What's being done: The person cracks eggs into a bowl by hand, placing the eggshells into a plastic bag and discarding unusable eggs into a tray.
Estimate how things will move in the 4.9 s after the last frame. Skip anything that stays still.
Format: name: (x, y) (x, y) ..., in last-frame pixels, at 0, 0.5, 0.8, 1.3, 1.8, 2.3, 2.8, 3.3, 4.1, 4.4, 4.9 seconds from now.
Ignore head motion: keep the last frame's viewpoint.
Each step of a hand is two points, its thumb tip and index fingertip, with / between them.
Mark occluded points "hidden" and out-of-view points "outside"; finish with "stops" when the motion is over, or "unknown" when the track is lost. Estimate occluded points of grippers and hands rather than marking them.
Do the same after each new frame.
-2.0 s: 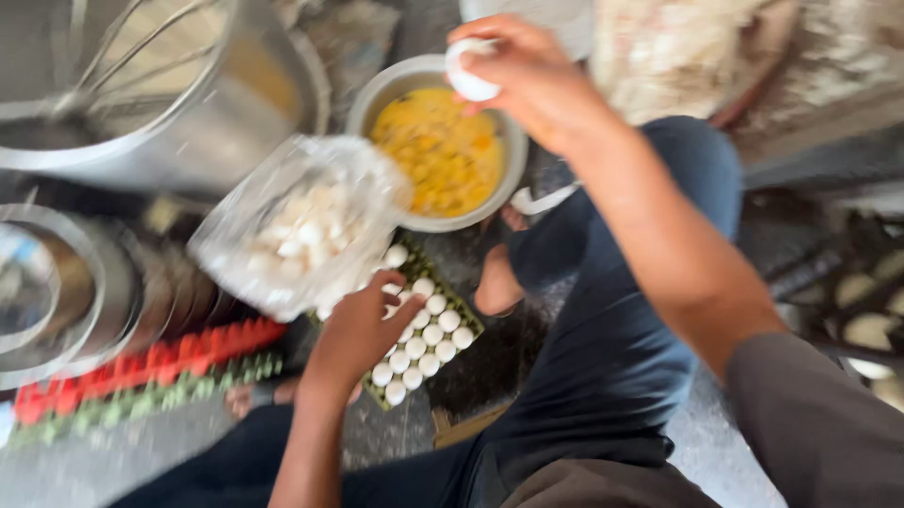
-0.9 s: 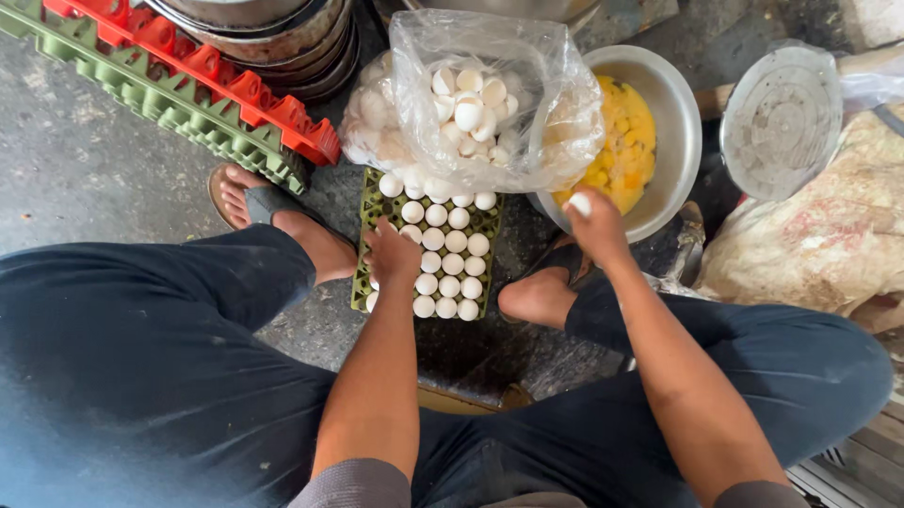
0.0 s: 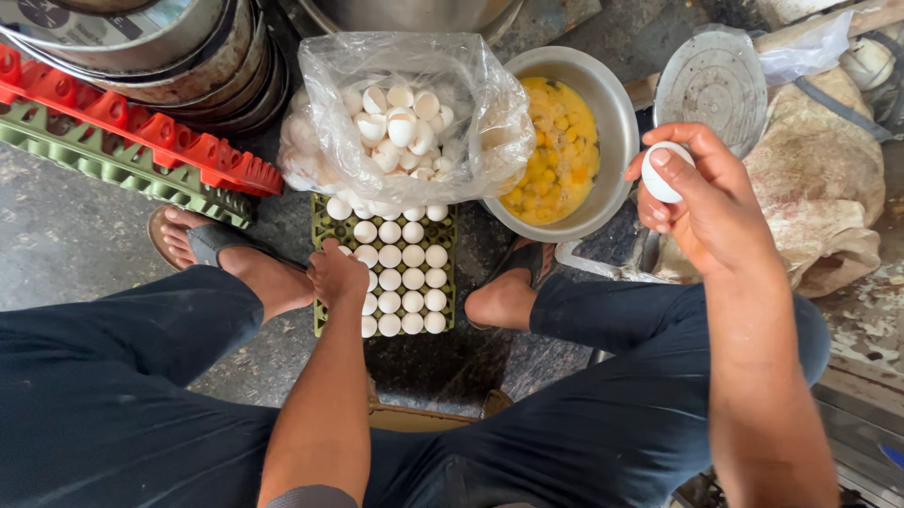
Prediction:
white egg: (667, 171) (702, 160) (755, 141) (638, 159) (399, 131) hidden hidden hidden hidden hidden hidden
white egg: (343, 254) (339, 253) (339, 252) (342, 250) (342, 250) (336, 244) (330, 239) (359, 236) (396, 239) (386, 234) (390, 231)
left hand: (353, 259)/(334, 245) (351, 266)/(329, 243) (351, 269)/(330, 239) (352, 265)/(334, 236) (350, 268)/(338, 236) (347, 263)/(329, 229) (351, 257)/(332, 223) (359, 246)/(342, 223) (415, 248)/(398, 199) (406, 238)/(386, 194) (408, 225)/(381, 190)
right hand: (659, 155)/(649, 138) (709, 140)/(695, 119) (760, 128)/(784, 93) (625, 142)/(625, 129) (587, 139)/(610, 95) (572, 158)/(604, 102) (569, 160)/(604, 98) (597, 178)/(610, 125) (436, 261)/(429, 232) (380, 252)/(383, 217) (388, 249)/(395, 227)

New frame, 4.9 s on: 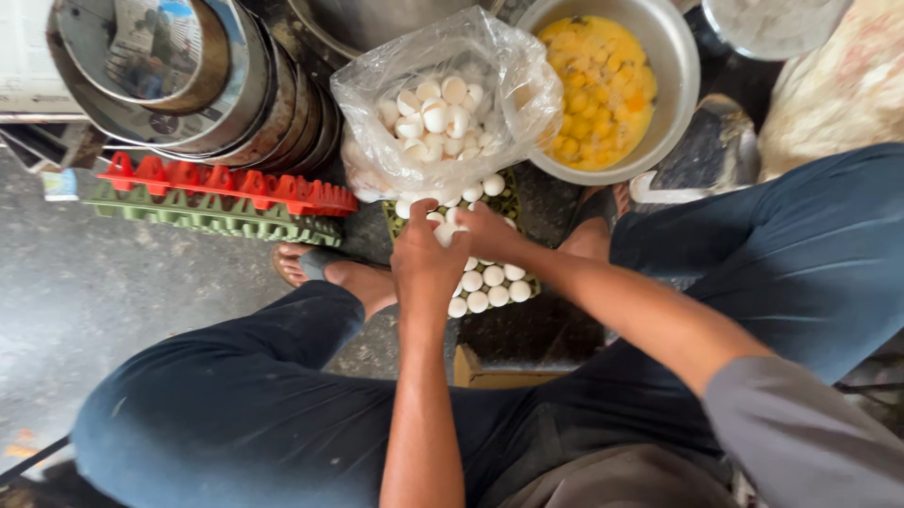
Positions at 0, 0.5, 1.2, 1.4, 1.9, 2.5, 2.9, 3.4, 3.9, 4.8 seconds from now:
white egg: (446, 234) hidden hidden hidden hidden hidden hidden hidden (531, 200) (576, 135)
white egg: (458, 216) (579, 137) (606, 112) (680, 64) (721, 59) (760, 54) (681, 74) (497, 140) hidden hidden
left hand: (461, 225)/(429, 201) (491, 253)/(464, 215) (492, 256)/(464, 217) (493, 257)/(465, 216) (491, 259)/(465, 215) (488, 258)/(464, 215) (488, 256)/(465, 215) (488, 256)/(466, 213) (528, 217)/(479, 167) (461, 257)/(432, 246)
right hand: (458, 249)/(459, 227) (565, 152)/(569, 132) (608, 89)/(597, 91) (670, 45)/(668, 44) (698, 42)/(697, 32) (737, 27)/outside (650, 74)/(659, 48) (543, 173)/(541, 64) (534, 163)/(515, 187) (561, 145)/(570, 128)

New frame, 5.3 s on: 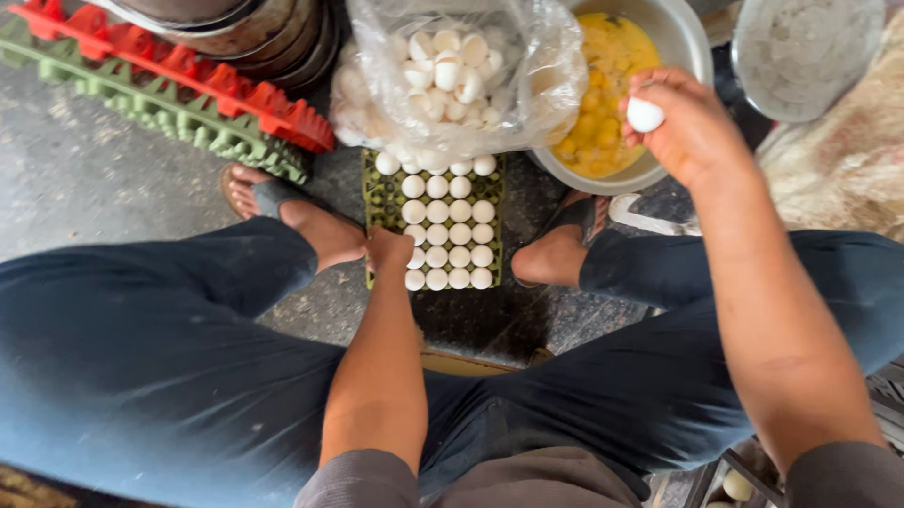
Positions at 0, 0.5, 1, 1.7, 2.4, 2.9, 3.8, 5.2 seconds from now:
white egg: (646, 113) (728, 89) (756, 82) (680, 127) (637, 103) (476, 112) hidden hidden
white egg: hidden hidden hidden hidden hidden (420, 241) (637, 113) (709, 90)
left hand: (408, 244)/(374, 230) (405, 243)/(387, 228) (405, 233)/(387, 225) (395, 252)/(356, 234) (399, 251)/(359, 236) (432, 228)/(396, 219) (402, 246)/(373, 254) (292, 116)/(327, 109)
right hand: (641, 90)/(638, 84) (705, 73)/(699, 57) (728, 60)/(731, 29) (641, 137)/(646, 91) (623, 84)/(617, 72) (608, 105)/(596, 96) (620, 107)/(638, 83) (719, 59)/(718, 51)

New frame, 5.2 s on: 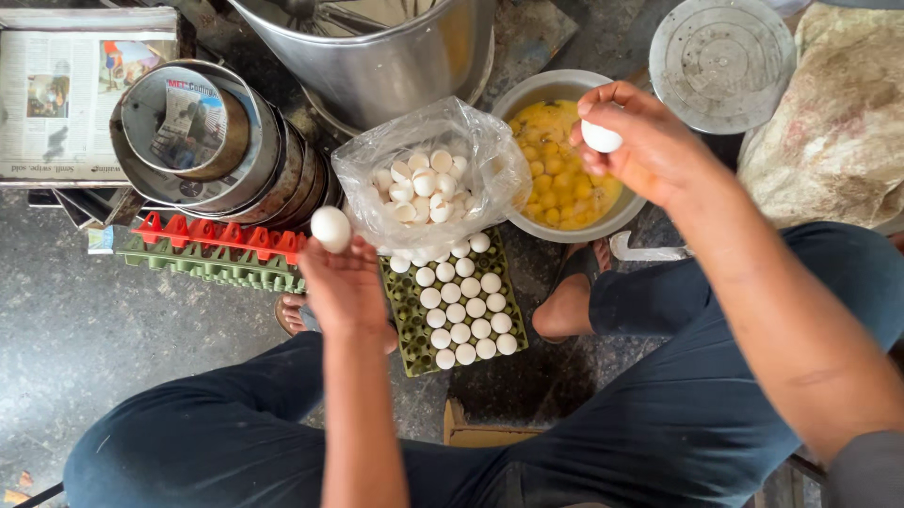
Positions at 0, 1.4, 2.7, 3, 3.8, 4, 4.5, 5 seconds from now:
white egg: (603, 130) (610, 105) hidden hidden hidden hidden hidden hidden
white egg: (331, 227) (416, 209) (568, 149) (552, 190) (617, 125) (627, 118) (644, 83) (586, 127)
left hand: (310, 245)/(333, 233) (388, 208)/(415, 210) (436, 293)/(412, 292) (465, 295)/(430, 293) (459, 290)/(433, 292) (457, 291)/(431, 294) (455, 293)/(434, 298) (451, 276)/(444, 297)
right hand: (597, 108)/(597, 102) (583, 100)/(590, 83) (554, 158)/(561, 140) (546, 200)/(543, 180) (607, 105)/(597, 100) (610, 99)/(605, 94) (631, 75)/(632, 47) (577, 106)/(579, 109)

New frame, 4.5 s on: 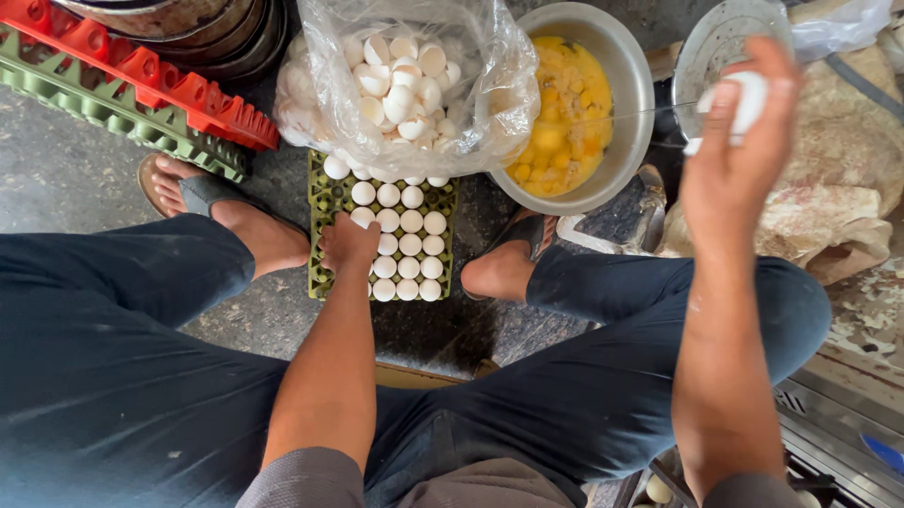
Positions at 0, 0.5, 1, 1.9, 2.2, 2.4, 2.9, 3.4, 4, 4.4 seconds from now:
white egg: (734, 107) (624, 117) hidden hidden hidden hidden hidden hidden hidden hidden
white egg: (362, 217) (365, 217) (459, 195) (523, 150) (586, 110) (647, 91) (784, 79) (751, 74) (604, 95) hidden
white egg: hidden hidden hidden (358, 225) (358, 229) (362, 230) (359, 231) (358, 231) (370, 227) (391, 218)
left hand: (378, 227)/(350, 222) (382, 209)/(364, 226) (460, 193)/(442, 202) (384, 241)/(336, 226) (374, 236)/(346, 230) (371, 239)/(339, 219) (370, 241)/(339, 222) (372, 242)/(340, 226) (375, 219)/(351, 216) (392, 208)/(391, 214)
right hand: (728, 90)/(749, 53) (632, 89)/(624, 90) (542, 141)/(531, 157) (514, 161)/(525, 138) (597, 92)/(583, 88) (658, 70)/(650, 63) (771, 73)/(804, 42) (712, 62)/(742, 39) (594, 112)/(609, 48) (539, 134)/(537, 134)

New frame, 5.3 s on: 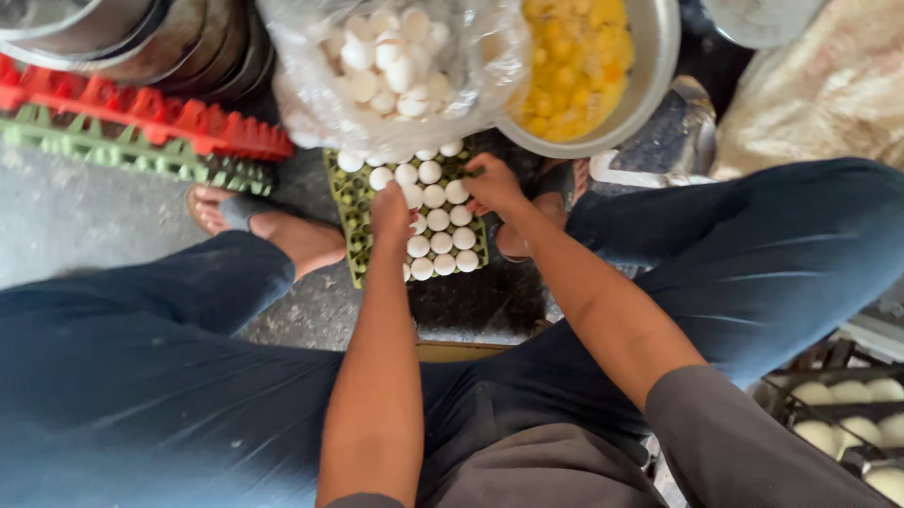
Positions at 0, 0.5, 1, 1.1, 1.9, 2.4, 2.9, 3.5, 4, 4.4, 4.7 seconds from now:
white egg: (458, 190) (470, 184) (515, 124) (549, 88) (832, 28) (861, 5) outside outside (829, 7) outside (807, 0)
left hand: (393, 181)/(407, 193) (394, 182)/(405, 189) (401, 176)/(411, 188) (401, 178)/(410, 188) (410, 183)/(419, 197) (417, 184)/(419, 193) stops
right hand: (464, 181)/(467, 170) (460, 191)/(468, 172) (502, 128)/(492, 111) (539, 103)/(535, 75) outside outside outside outside outside outside outside

